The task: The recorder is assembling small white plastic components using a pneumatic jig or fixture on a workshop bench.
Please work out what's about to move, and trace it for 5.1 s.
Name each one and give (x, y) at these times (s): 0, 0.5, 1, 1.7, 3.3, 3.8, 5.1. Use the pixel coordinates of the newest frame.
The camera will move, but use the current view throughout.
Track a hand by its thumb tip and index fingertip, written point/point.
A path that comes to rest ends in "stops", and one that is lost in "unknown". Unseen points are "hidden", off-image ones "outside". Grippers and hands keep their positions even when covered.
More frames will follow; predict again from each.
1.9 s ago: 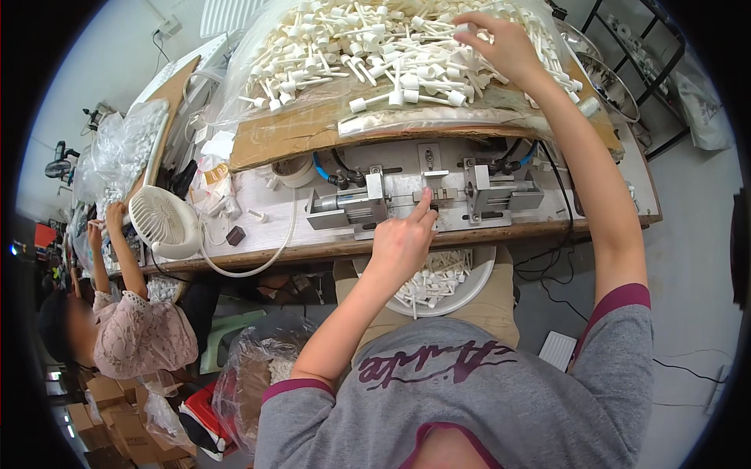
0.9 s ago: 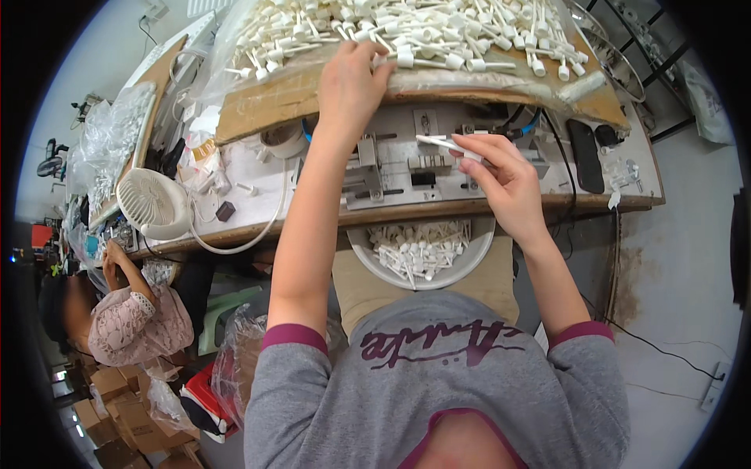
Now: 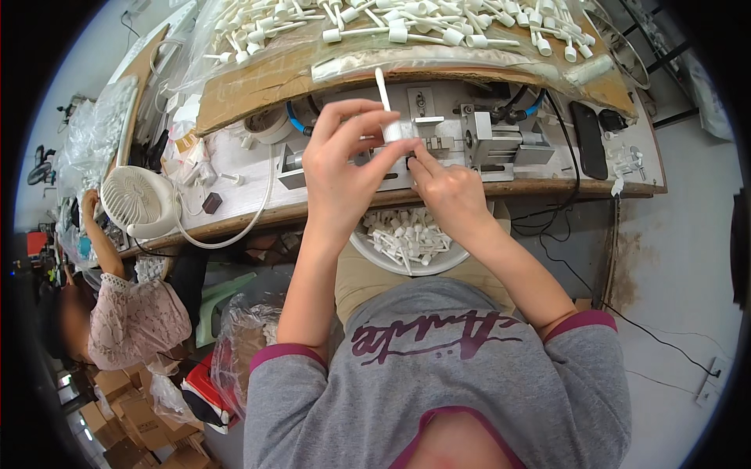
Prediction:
white plastic capped stem: (388, 111) (417, 160) (411, 142) hidden hidden hidden hidden
white plastic capped stem: hidden (486, 41) (465, 66) (414, 138) hidden hidden hidden
white plastic capped stem: hidden hidden hidden hidden (384, 42) (411, 153) hidden
white plastic capped stem: hidden hidden hidden hidden hidden (463, 23) (416, 137)
left hand: (404, 142)/(396, 114) (419, 192)/(418, 172) (420, 189)/(419, 170) (350, 49)/(342, 35) (389, 50)/(382, 34) (419, 193)/(420, 172) (432, 40)/(406, 25)
right hand: (426, 181)/(421, 166) (460, 57)/(480, 45) (461, 94)/(469, 77) (428, 181)/(430, 174) (423, 182)/(423, 170) (458, 29)/(465, 18) (423, 186)/(424, 171)

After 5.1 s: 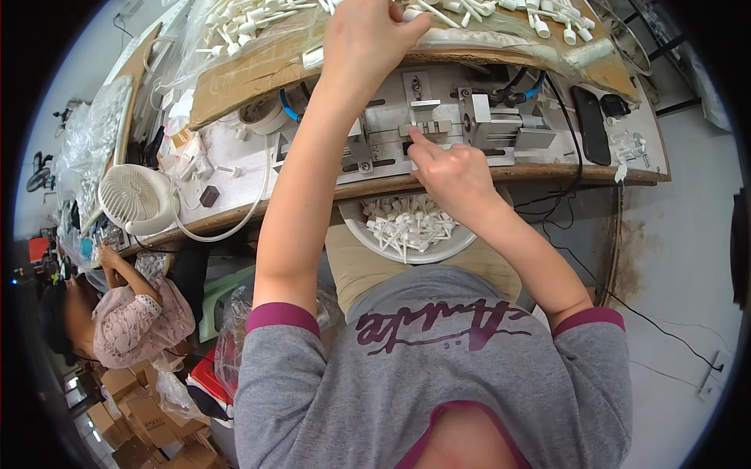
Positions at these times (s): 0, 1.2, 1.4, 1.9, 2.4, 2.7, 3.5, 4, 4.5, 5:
white plastic capped stem: (410, 13) (416, 145) (416, 145) hidden hidden hidden hidden hidden hidden hidden
white plastic capped stem: hidden (454, 142) (418, 145) (412, 127) (414, 141) hidden hidden hidden hidden hidden
white plastic capped stem: hidden hidden hidden (392, 24) (395, 114) (414, 126) (405, 180) hidden hidden hidden
white plastic capped stem: hidden hidden hidden hidden hidden (464, 0) (435, 66) (430, 128) (453, 186) (413, 131)
white plastic capped stem: hidden hidden hidden hidden hidden hidden (401, 69) (392, 103) (445, 203) (329, 155)
left hand: (424, 23)/(397, 9) (399, 59)/(390, 37) (394, 3)/outside (411, 38)/(392, 18) (404, 146)/(402, 118) (419, 176)/(419, 159) (429, 64)/(433, 56) (409, 101)/(446, 118) (422, 174)/(442, 145) (333, 147)/(357, 154)
right hand: (421, 172)/(422, 157) (453, 157)/(456, 129) (431, 182)/(429, 168) (432, 174)/(431, 165) (434, 106)/(438, 85) (454, 8)/outside (438, 90)/(429, 72) (441, 175)/(435, 140) (458, 167)/(446, 165) (421, 177)/(420, 159)

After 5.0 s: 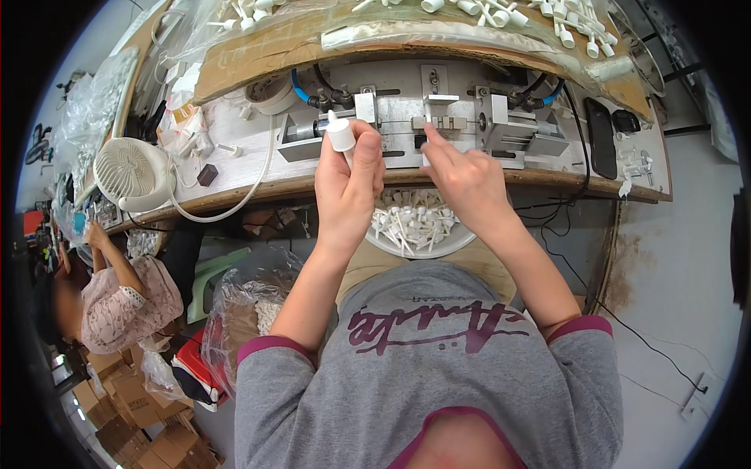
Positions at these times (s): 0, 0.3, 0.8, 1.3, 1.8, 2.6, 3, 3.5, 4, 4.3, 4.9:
white plastic capped stem: (343, 140) (373, 146) (456, 181) (437, 131) (429, 128) (428, 115) hidden hidden hidden hidden hidden
white plastic capped stem: (332, 117) (357, 126) (402, 168) (396, 127) (402, 144) (401, 148) (425, 132) (429, 116) hidden hidden hidden
white plastic capped stem: hidden hidden hidden hidden hidden hidden hidden (481, 19) (485, 18) (442, 143) (428, 127)
left hand: (349, 131)/(371, 141) (337, 134)/(379, 143) (406, 164)/(399, 135) (395, 168)/(385, 117) (400, 181)/(393, 146) (403, 184)/(401, 151) (429, 173)/(432, 152) (434, 169)/(434, 149) outside outside (420, 127)/(424, 97)
right hand: (430, 171)/(432, 153) (426, 167)/(430, 145) (453, 196)/(451, 173) (433, 174)/(434, 165) (433, 169)/(432, 160) (433, 157)/(432, 149) (516, 20)/(518, 4) (480, 23)/(478, 13) (476, 29)/(489, 18) (446, 171)/(447, 154) (427, 155)/(428, 134)

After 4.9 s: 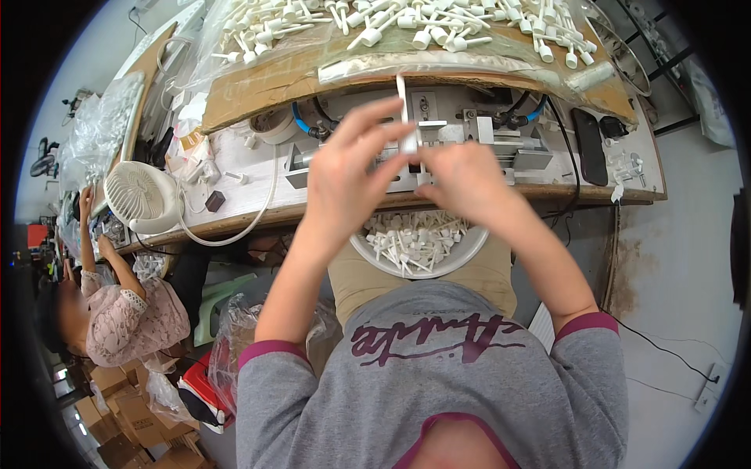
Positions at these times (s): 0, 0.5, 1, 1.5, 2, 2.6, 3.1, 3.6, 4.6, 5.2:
white plastic capped stem: (406, 120) (420, 142) (420, 167) hidden hidden hidden hidden hidden hidden hidden
white plastic capped stem: hidden (413, 27) (453, 130) (419, 139) (424, 203) hidden hidden hidden hidden hidden
white plastic capped stem: hidden hidden hidden (420, 27) (415, 168) hidden hidden hidden hidden hidden
white plastic capped stem: hidden hidden hidden hidden (466, 41) (457, 106) (453, 115) (401, 131) (431, 172) (407, 231)
left hand: (410, 153)/(412, 125) (423, 193)/(425, 176) (423, 112)/(416, 91) (429, 37)/(416, 24) (424, 193)/(425, 172) (431, 199)/(426, 171) (427, 245)/(422, 234) (422, 237)/(419, 237) (425, 243)/(420, 244) (432, 245)/(426, 244)
right hand: (420, 179)/(420, 158) (402, 32)/(427, 21) (449, 163)/(460, 141) (423, 189)/(424, 170) (468, 44)/(488, 38) (457, 131)/(461, 105) (451, 133)/(455, 117) (402, 154)/(408, 134) (437, 192)/(438, 175) (417, 249)/(414, 236)

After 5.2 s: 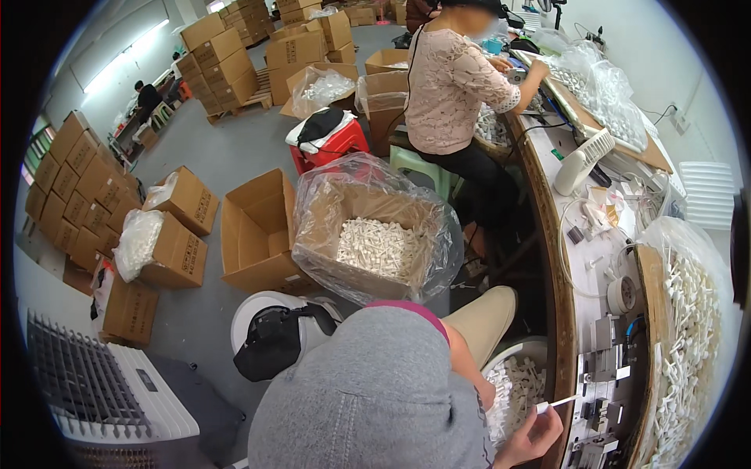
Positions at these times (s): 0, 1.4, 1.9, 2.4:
white plastic capped stem: (553, 405) (528, 438) (529, 452) (583, 417)
left hand: (474, 408)/(474, 403) (477, 411)/(485, 424) (489, 400)/(511, 410) (673, 368)/(682, 364)
right hand: (536, 412)/(549, 410) (509, 438)/(521, 442) (511, 449)/(524, 455) (564, 425)/(577, 424)

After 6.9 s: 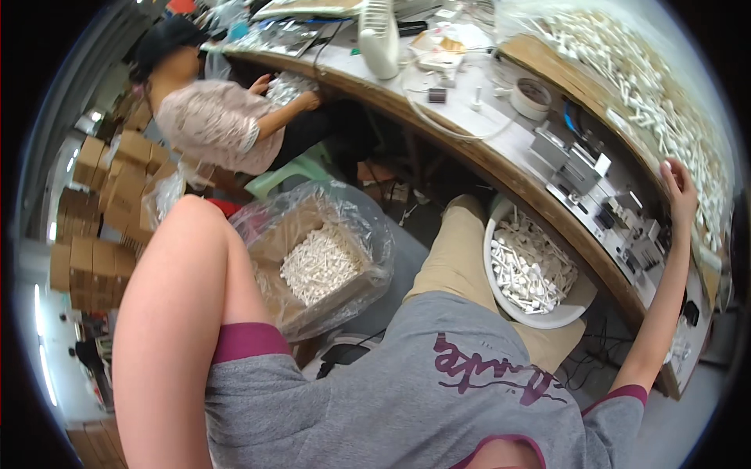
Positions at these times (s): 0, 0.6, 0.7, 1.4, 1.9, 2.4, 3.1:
white plastic capped stem: (667, 166) (673, 163) (672, 172) (626, 208) (629, 220) hidden hidden
white plastic capped stem: hidden hidden hidden hidden (643, 179) (615, 215) hidden
white plastic capped stem: hidden hidden hidden hidden hidden (694, 182) (641, 229)
right hand: (667, 169)/(668, 162) (669, 171)/(675, 163) (664, 182)/(672, 173) (596, 242)/(605, 230) (649, 214)/(656, 205) (688, 181)/(691, 179) (648, 222)/(642, 221)

